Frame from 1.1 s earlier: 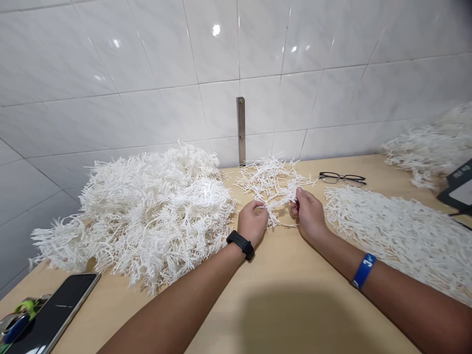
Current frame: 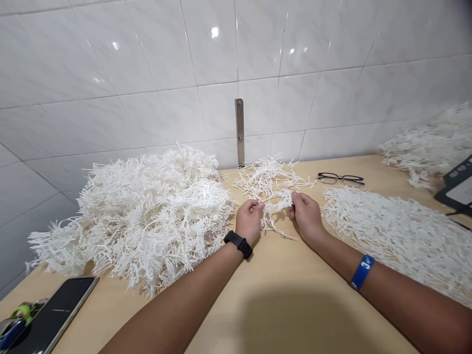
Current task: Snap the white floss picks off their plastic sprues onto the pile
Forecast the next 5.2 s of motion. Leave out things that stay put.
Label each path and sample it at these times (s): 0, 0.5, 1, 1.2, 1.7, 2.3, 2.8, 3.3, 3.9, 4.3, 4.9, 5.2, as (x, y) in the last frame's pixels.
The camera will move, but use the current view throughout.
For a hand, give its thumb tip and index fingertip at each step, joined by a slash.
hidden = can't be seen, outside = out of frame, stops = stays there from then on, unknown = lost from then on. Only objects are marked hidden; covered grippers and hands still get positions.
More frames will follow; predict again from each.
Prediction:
white branched plastic sprue of picks: (274, 210) (272, 210) (271, 212) (270, 212) (263, 213) (268, 213) (267, 221) (268, 232) (267, 238) (263, 231) stops
left hand: (263, 203)/(263, 208) (261, 200)/(259, 202) (258, 198)/(258, 204) (262, 201)/(259, 203) (257, 201)/(257, 206) (266, 204)/(267, 207) (270, 210)/(270, 214) (275, 213)/(272, 220) (274, 209)/(269, 221) (266, 203)/(256, 216) (269, 202)/(263, 216) (273, 206)/(269, 220)
right hand: (291, 191)/(294, 207) (287, 194)/(291, 208) (284, 195)/(296, 209) (282, 197)/(300, 209) (269, 210)/(265, 206) (264, 218)/(267, 229) (267, 207)/(271, 218) (269, 211)/(277, 227) (272, 214)/(274, 228) (273, 210)/(278, 224) (273, 202)/(275, 212) (266, 207)/(275, 226)

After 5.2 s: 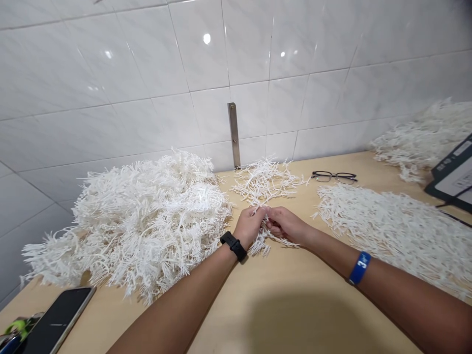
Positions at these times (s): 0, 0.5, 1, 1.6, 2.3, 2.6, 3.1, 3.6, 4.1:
left hand: (270, 207)/(266, 221) (273, 210)/(266, 221) (275, 212)/(263, 225) (266, 204)/(257, 216) (269, 204)/(264, 216) (269, 206)/(267, 218) (261, 202)/(255, 217) stops
right hand: (263, 208)/(273, 227) (264, 218)/(281, 228) (267, 224)/(284, 231) (273, 208)/(280, 219) (259, 213)/(271, 229) (261, 214)/(274, 232) (268, 210)/(282, 228) (313, 190)/(314, 198) (311, 195)/(309, 190)

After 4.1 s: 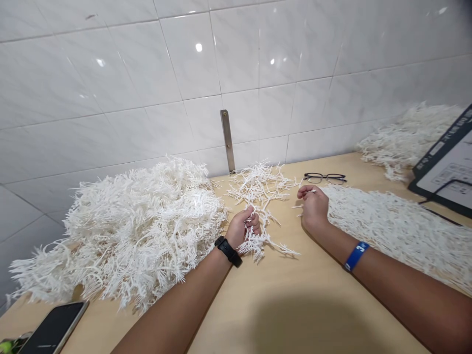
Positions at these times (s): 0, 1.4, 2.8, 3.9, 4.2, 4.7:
white branched plastic sprue of picks: (260, 237) (261, 238) (261, 242) (262, 246) (261, 243) (258, 243)
left hand: (253, 203)/(249, 221) (258, 205)/(252, 220) (264, 210)/(263, 215) (268, 212)/(260, 218) (267, 210)/(260, 218) (262, 209)/(259, 216)
right hand: (303, 197)/(301, 192) (294, 196)/(289, 185) (256, 223)/(267, 234) (256, 227)/(264, 234) (258, 218)/(266, 235) (259, 216)/(268, 234)

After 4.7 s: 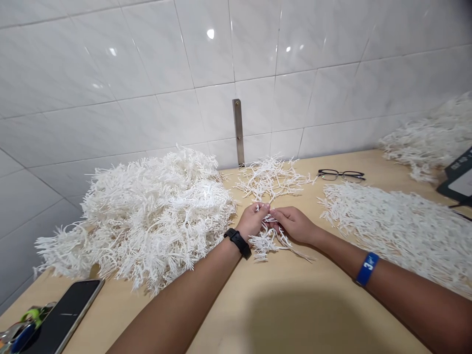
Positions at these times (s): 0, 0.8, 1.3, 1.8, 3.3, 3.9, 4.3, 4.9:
left hand: (275, 203)/(269, 211) (276, 203)/(267, 210) (276, 203)/(267, 211) (276, 203)/(268, 212) (272, 203)/(269, 214) (273, 207)/(272, 210) (277, 213)/(273, 211) (280, 211)/(276, 214)
right hand: (271, 211)/(279, 230) (311, 183)/(298, 192) (294, 191)/(292, 191) (303, 191)/(299, 185) (271, 216)/(281, 225) (277, 206)/(286, 218) (276, 207)/(283, 218) (270, 211)/(280, 220)

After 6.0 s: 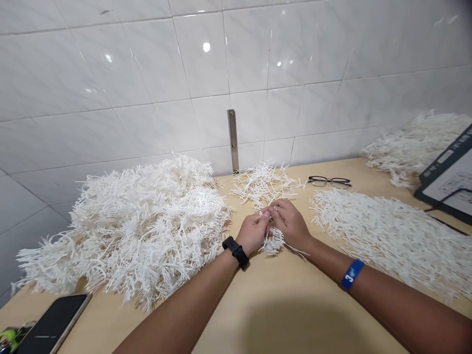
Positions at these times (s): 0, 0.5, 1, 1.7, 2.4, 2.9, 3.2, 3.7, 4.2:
white branched plastic sprue of picks: (273, 238) (283, 249) (278, 247) (275, 240) (264, 232) (260, 229) (263, 229) (261, 223) (262, 216)
left hand: (271, 210)/(267, 233) (283, 222)/(275, 244) (278, 217)/(279, 236) (270, 209)/(273, 224) (251, 202)/(259, 216) (250, 203)/(258, 217) (252, 203)/(260, 205) (240, 200)/(249, 199) (239, 201)/(251, 204)
right hand: (271, 209)/(266, 217) (301, 185)/(295, 198) (323, 188)/(317, 184) (274, 209)/(280, 224) (268, 224)/(269, 228) (268, 222)/(269, 226) (270, 212)/(270, 214) (276, 231)/(263, 217) (274, 207)/(270, 208)

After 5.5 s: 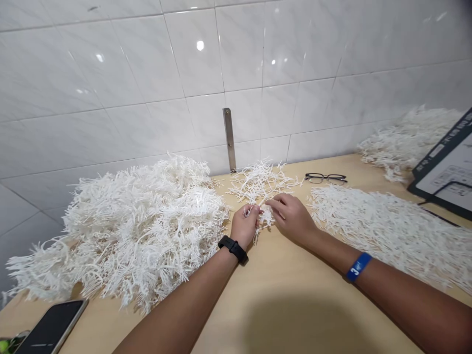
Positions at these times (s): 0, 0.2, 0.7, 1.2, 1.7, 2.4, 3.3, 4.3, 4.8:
white branched plastic sprue of picks: (264, 216) (262, 219) (259, 222) (260, 214) (263, 218) (267, 225) (263, 217) (263, 220) (266, 236)
left hand: (259, 206)/(261, 213) (258, 205)/(260, 213) (260, 204)/(259, 214) (273, 216)/(268, 214) (261, 208)/(264, 217) (263, 209)/(259, 218) (252, 201)/(255, 210) (253, 201)/(252, 212) (256, 214)/(256, 210)
right hand: (276, 209)/(267, 208) (271, 214)/(268, 215) (261, 225)/(272, 227) (266, 216)/(274, 227) (264, 216)/(276, 228) (265, 216)/(278, 227) (292, 190)/(292, 205) (264, 216)/(266, 220) (265, 222)/(268, 226)

